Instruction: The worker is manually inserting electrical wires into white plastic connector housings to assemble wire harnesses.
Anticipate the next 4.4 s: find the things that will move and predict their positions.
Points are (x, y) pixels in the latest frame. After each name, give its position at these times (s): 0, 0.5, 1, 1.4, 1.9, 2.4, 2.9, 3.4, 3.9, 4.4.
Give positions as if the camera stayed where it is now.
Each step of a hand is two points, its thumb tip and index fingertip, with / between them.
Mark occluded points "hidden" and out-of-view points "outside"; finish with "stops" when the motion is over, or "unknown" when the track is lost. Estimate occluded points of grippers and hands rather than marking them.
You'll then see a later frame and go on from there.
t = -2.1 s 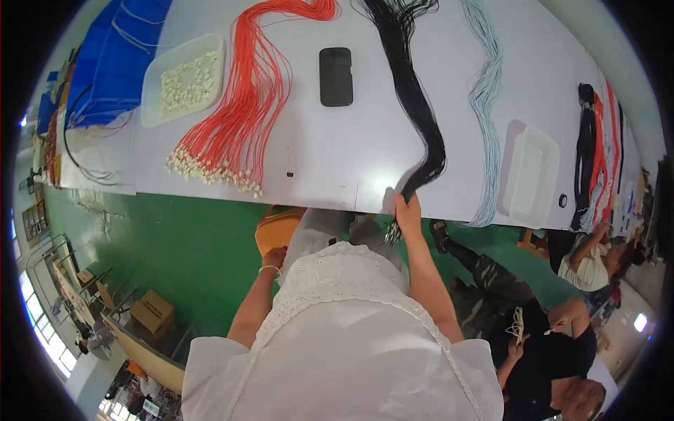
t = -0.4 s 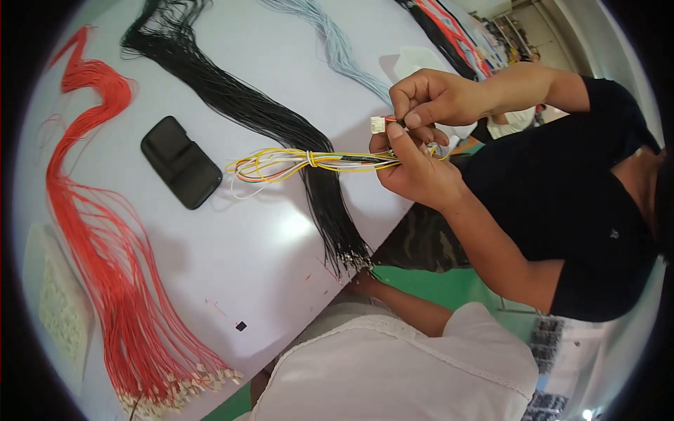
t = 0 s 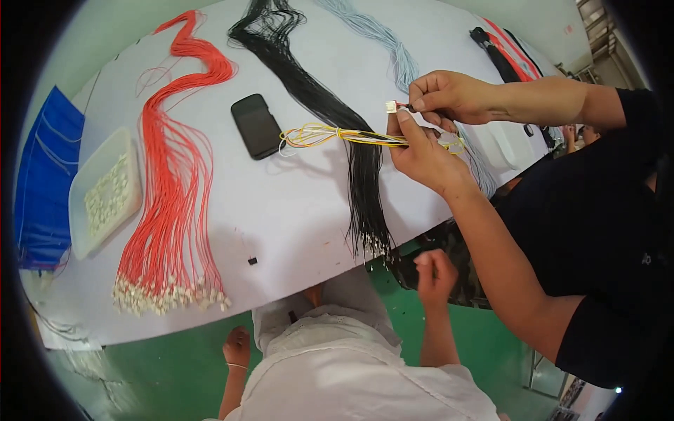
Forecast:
white connector with red wire: hidden hidden hidden hidden hidden hidden hidden (230, 303) (246, 300) (243, 300)
left hand: (241, 334)/(242, 329) (253, 309)/(248, 297) (223, 285)/(216, 277) (222, 287)/(214, 279) (218, 293)/(212, 283) (217, 291)/(212, 280) (233, 295)/(233, 291) (215, 308)/(208, 307) (246, 308)/(243, 307) (250, 302)/(238, 301)
right hand: (424, 255)/(421, 262) (371, 208)/(380, 185) (373, 201)/(379, 181) (375, 203)/(377, 183) (378, 208)/(380, 187) (379, 210)/(382, 188) (398, 208)/(398, 191) (399, 200)/(397, 183) (394, 201)/(392, 184) (393, 202)/(390, 185)

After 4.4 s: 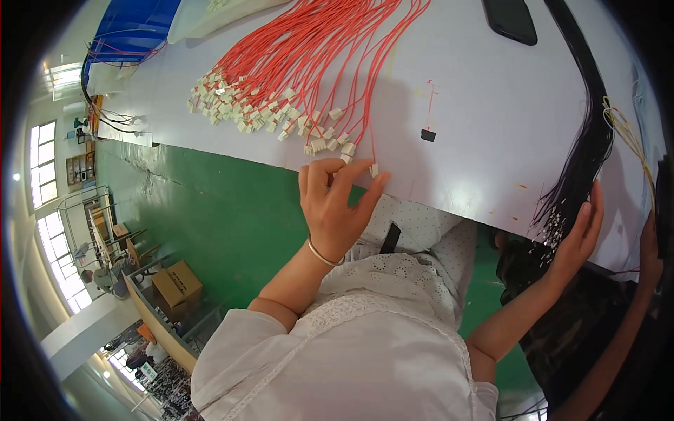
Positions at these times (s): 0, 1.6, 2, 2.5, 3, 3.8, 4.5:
bundle of black wires: (595, 95) (595, 95) (595, 95) (595, 95) (591, 59) (602, 56) (616, 71)
white connector with red wire: (374, 169) (445, 183) (438, 153) (460, 178) (460, 172) (446, 161) (433, 149)
left hand: (378, 177)/(367, 165) (448, 190)/(456, 168) (438, 171)/(451, 145) (456, 175)/(470, 162) (450, 173)/(466, 160) (438, 160)/(455, 146) (428, 144)/(443, 128)
right hand: (591, 205)/(597, 185) (583, 211)/(594, 194) (574, 222)/(578, 218) (559, 191)/(563, 196) (560, 161)/(594, 138) (576, 145)/(580, 143) (532, 136)/(558, 116)

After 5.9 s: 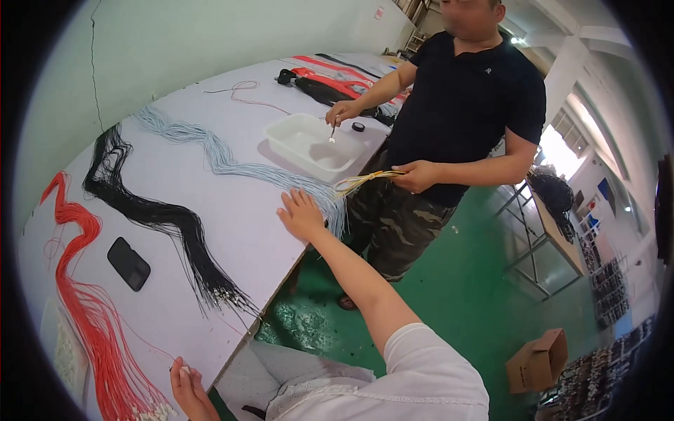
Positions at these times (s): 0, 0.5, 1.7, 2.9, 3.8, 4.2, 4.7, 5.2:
white connector with red wire: (185, 369) (187, 369) (185, 350) (188, 357) (187, 356) (190, 351) (184, 349) hidden
single black wire: hidden hidden (191, 279) (177, 295) (169, 292) (173, 308) (156, 306) (152, 303)
left hand: (179, 370)/(177, 357) (181, 370)/(178, 357) (185, 353)/(182, 342) (190, 361)/(181, 350) (190, 360)/(182, 349) (193, 357)/(185, 347) (189, 352)/(184, 342) unknown
right hand: (280, 211)/(286, 193) (284, 210)/(289, 192) (215, 288)/(211, 288) (193, 329)/(184, 318) (188, 327)/(179, 314) (191, 324)/(184, 315) (186, 335)/(183, 331) (187, 338)/(183, 335)

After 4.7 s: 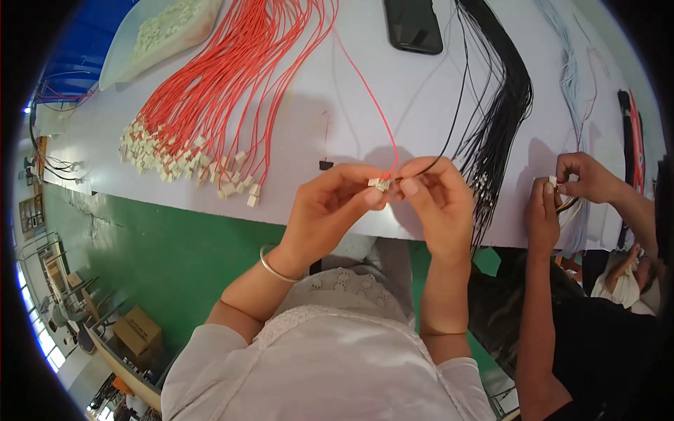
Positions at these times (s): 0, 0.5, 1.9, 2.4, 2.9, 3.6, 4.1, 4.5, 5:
white connector with red wire: (379, 184) hidden (358, 186) (356, 173) stops
white connector with red wire: (253, 200) (253, 200) (253, 200) (254, 195) (384, 211) (406, 197) (406, 193) stops
single black wire: (451, 132) (450, 123) (397, 108) (400, 124) stops
single black wire: hidden hidden hidden hidden (467, 138) (432, 131) (461, 141) stops
right hand: (408, 181)/(408, 170) (401, 182)/(401, 172) (381, 164)/(377, 166) (398, 162)/(406, 157) (462, 173)/(459, 164) (432, 185)/(429, 181) (432, 179)/(431, 173) stops

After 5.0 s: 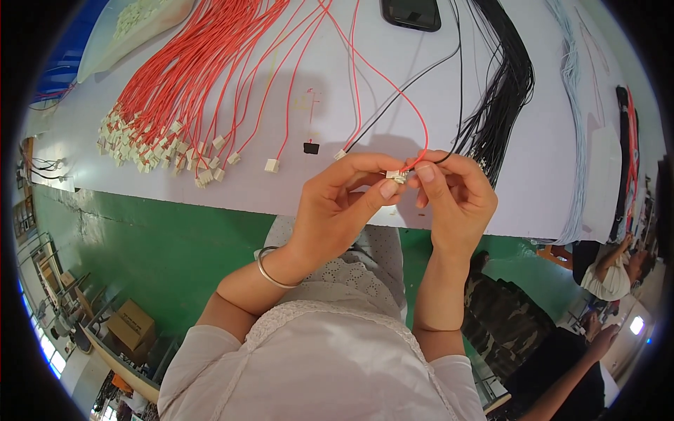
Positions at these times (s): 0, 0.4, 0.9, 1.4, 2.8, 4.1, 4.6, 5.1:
white connector with red wire: (397, 176) (394, 177) (387, 174) hidden hidden (367, 158) hidden hidden
white connector with red wire: (272, 165) (272, 165) (316, 164) (373, 164) (417, 176) (343, 174) hidden hidden
white connector with red wire: (234, 158) (234, 158) (234, 158) (234, 158) (234, 158) (222, 154) (422, 186) (425, 180)
single black wire: (459, 121) (450, 117) (429, 126) (421, 116) stops
single black wire: hidden hidden hidden (480, 119) (457, 109) (399, 116) stops
left hand: (393, 187)/(399, 165) (388, 186)/(391, 164) (315, 168)/(306, 147) (365, 172)/(381, 160) (413, 186)/(418, 165) (223, 161)/(214, 150) (420, 191)/(419, 170) (424, 192)/(425, 171)
right hand: (423, 165)/(423, 158) (410, 166)/(412, 173) (394, 160)/(391, 162) (474, 139)/(479, 146) (438, 152)/(436, 148) (435, 145)/(440, 145) (463, 120)/(474, 127) (462, 120)/(474, 128)

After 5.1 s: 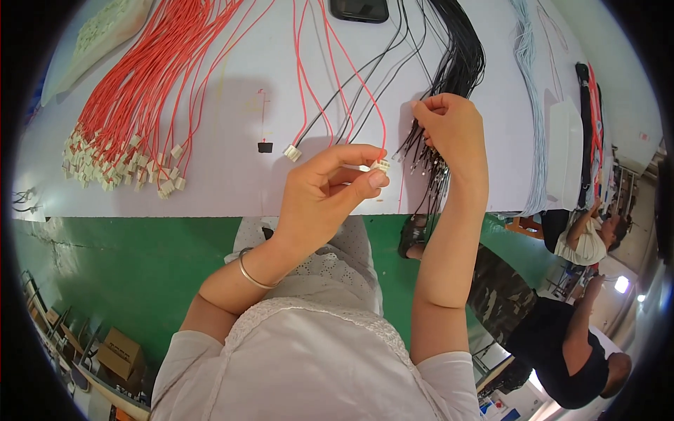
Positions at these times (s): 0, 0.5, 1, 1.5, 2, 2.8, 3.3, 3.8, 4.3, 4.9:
white connector with red wire: (380, 166) (380, 165) (367, 164) (371, 166) (371, 165) (356, 166) (318, 181) (323, 177) stops
single black wire: (430, 86) (431, 84) (424, 107) (416, 118) (412, 120) (400, 105) (366, 113) stops
left hand: (380, 178)/(379, 158) (380, 176)/(379, 153) (371, 176)/(373, 156) (367, 179)/(369, 156) (368, 181)/(368, 156) (359, 171)/(357, 153) (318, 183)/(320, 166) (320, 183)/(318, 164) stops
right hand: (414, 105)/(426, 113) (409, 103)/(420, 115) (418, 131)/(410, 136) (393, 147)/(386, 145) (391, 152)/(387, 148) (376, 149)/(372, 150) (347, 156)/(341, 153) (343, 162)/(339, 160) stops

